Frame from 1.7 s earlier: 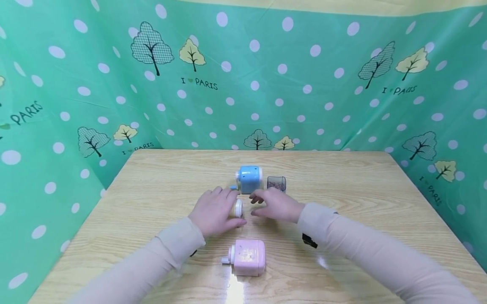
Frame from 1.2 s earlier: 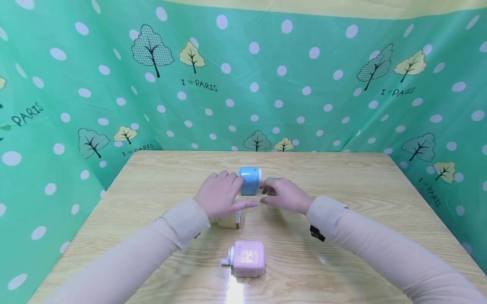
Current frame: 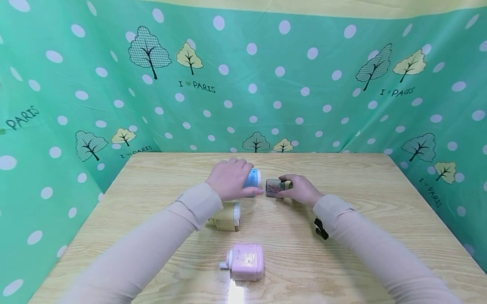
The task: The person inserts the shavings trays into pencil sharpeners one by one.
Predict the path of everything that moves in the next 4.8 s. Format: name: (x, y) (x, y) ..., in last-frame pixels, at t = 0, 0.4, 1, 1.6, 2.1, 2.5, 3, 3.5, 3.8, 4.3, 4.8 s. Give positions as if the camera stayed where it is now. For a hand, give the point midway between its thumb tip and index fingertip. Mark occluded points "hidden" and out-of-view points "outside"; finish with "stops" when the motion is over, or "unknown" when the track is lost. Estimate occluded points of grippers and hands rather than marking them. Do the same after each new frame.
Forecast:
translucent grey shavings tray: (275, 187) (275, 188) (275, 188) (274, 188) (272, 188) (271, 187) (267, 187) stops
right hand: (276, 187) (276, 188) (276, 188) (275, 188) (273, 187) (271, 187) (268, 187) (265, 187) stops

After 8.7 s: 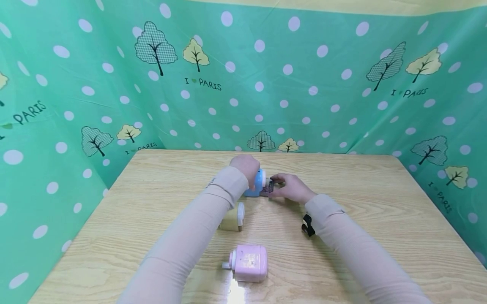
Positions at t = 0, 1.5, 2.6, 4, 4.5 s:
right hand: (267, 187) (266, 186) (262, 186) (259, 187) (257, 187)

